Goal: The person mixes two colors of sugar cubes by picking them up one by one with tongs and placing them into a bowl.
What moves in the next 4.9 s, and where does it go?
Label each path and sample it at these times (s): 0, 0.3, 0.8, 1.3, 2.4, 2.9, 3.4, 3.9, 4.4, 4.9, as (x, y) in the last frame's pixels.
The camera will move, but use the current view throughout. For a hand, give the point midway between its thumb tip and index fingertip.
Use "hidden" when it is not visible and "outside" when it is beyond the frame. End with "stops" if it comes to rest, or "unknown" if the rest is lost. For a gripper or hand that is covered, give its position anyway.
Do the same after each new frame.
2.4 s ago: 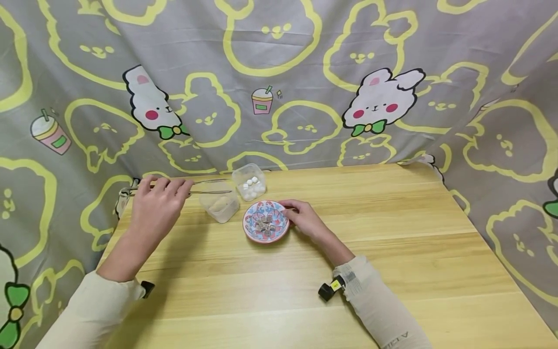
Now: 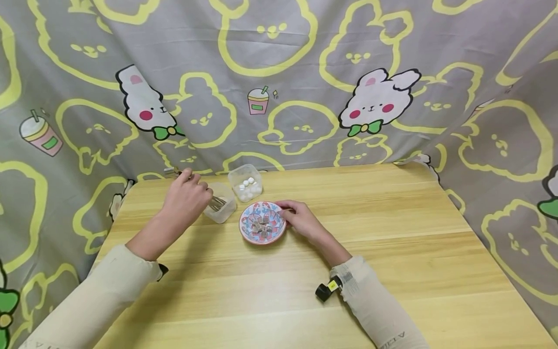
metal tongs: (195, 187) (195, 187) (204, 187) (191, 188) (178, 197) (201, 207) (217, 212) (214, 209) (187, 195) (172, 187)
brown sugar cube: hidden hidden hidden (222, 203) (231, 194) (255, 206) (261, 214) (261, 220) stops
left hand: (196, 195) (194, 196) (205, 197) (191, 194) (187, 190) (209, 202) (227, 208) (225, 204) (198, 187) (182, 180)

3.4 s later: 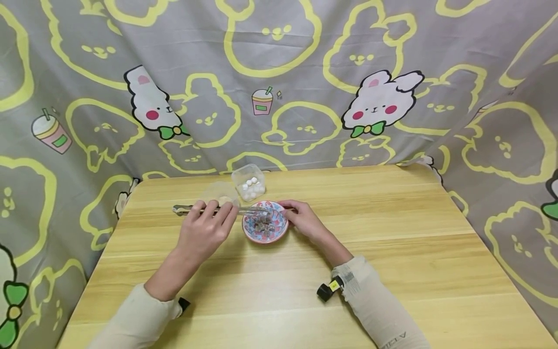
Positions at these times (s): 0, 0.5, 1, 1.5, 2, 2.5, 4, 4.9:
metal tongs: (221, 210) (218, 207) (192, 192) (177, 185) (188, 186) (201, 185) (214, 182) (203, 185)
left hand: (231, 207) (229, 202) (203, 186) (187, 178) (192, 185) (206, 187) (214, 188) (204, 188)

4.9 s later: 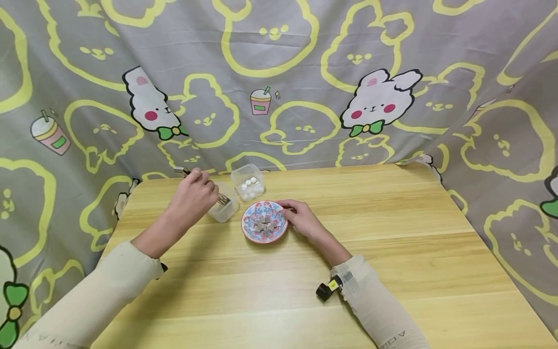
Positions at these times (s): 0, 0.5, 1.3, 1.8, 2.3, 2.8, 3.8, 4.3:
metal tongs: (201, 185) (188, 185) (189, 188) (211, 196) (227, 203) (230, 203) (211, 169) (214, 164)
brown sugar cube: (226, 202) (226, 197) (241, 195) (260, 206) (267, 214) (268, 219) stops
left hand: (203, 188) (194, 183) (197, 184) (218, 194) (236, 202) (240, 202) (219, 164) (222, 159)

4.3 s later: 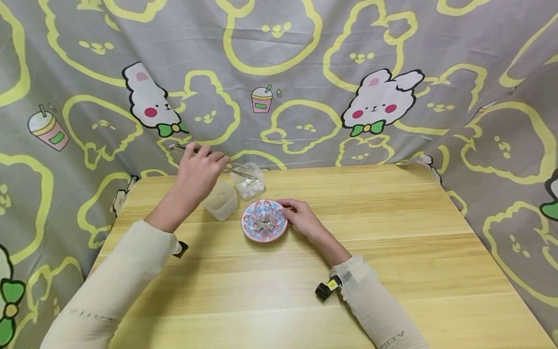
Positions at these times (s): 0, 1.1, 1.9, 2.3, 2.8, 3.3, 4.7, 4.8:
metal tongs: (214, 162) (221, 163) (221, 163) (216, 162) (210, 162) (211, 177) (224, 200) (221, 195)
white sugar cube: hidden hidden (252, 181) (253, 178) (254, 173) (258, 186) (266, 222) (266, 222)
left hand: (223, 157) (227, 171) (228, 169) (223, 162) (220, 161) (221, 177) (231, 201) (229, 197)

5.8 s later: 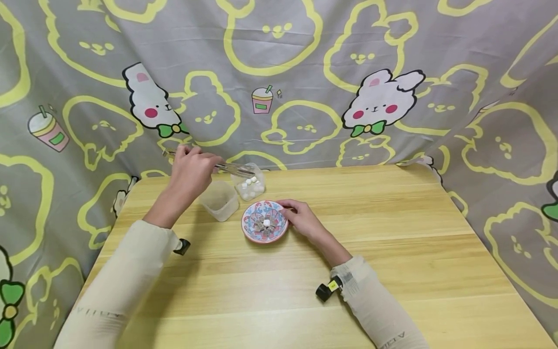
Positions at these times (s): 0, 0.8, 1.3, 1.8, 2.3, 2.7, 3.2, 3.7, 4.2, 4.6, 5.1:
metal tongs: (209, 163) (221, 163) (222, 164) (221, 165) (217, 164) (211, 162) (205, 165) (208, 181) (218, 199) (222, 203) (213, 182)
white sugar cube: hidden hidden hidden hidden (247, 178) (250, 173) (252, 170) (257, 185) (264, 204) (266, 216) (266, 216)
left hand: (218, 162) (215, 166) (218, 168) (219, 169) (212, 167) (213, 160) (211, 160) (217, 178) (226, 200) (229, 204) (221, 181)

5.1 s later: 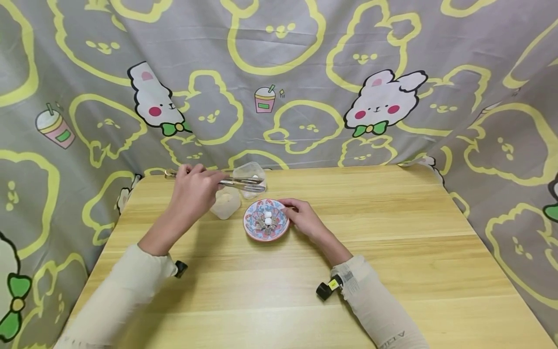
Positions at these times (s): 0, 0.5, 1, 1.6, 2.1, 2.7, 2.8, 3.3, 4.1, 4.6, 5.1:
metal tongs: (215, 180) (216, 161) (222, 160) (222, 164) (223, 165) (213, 166) (210, 166) (206, 175) (230, 205) (229, 198) (218, 170)
white sugar cube: hidden hidden hidden hidden (253, 181) (251, 177) (250, 176) (255, 181) (273, 215) (273, 220) (273, 220)
left hand: (224, 179) (221, 157) (224, 160) (223, 167) (224, 167) (219, 162) (217, 162) (216, 174) (237, 205) (236, 197) (226, 168)

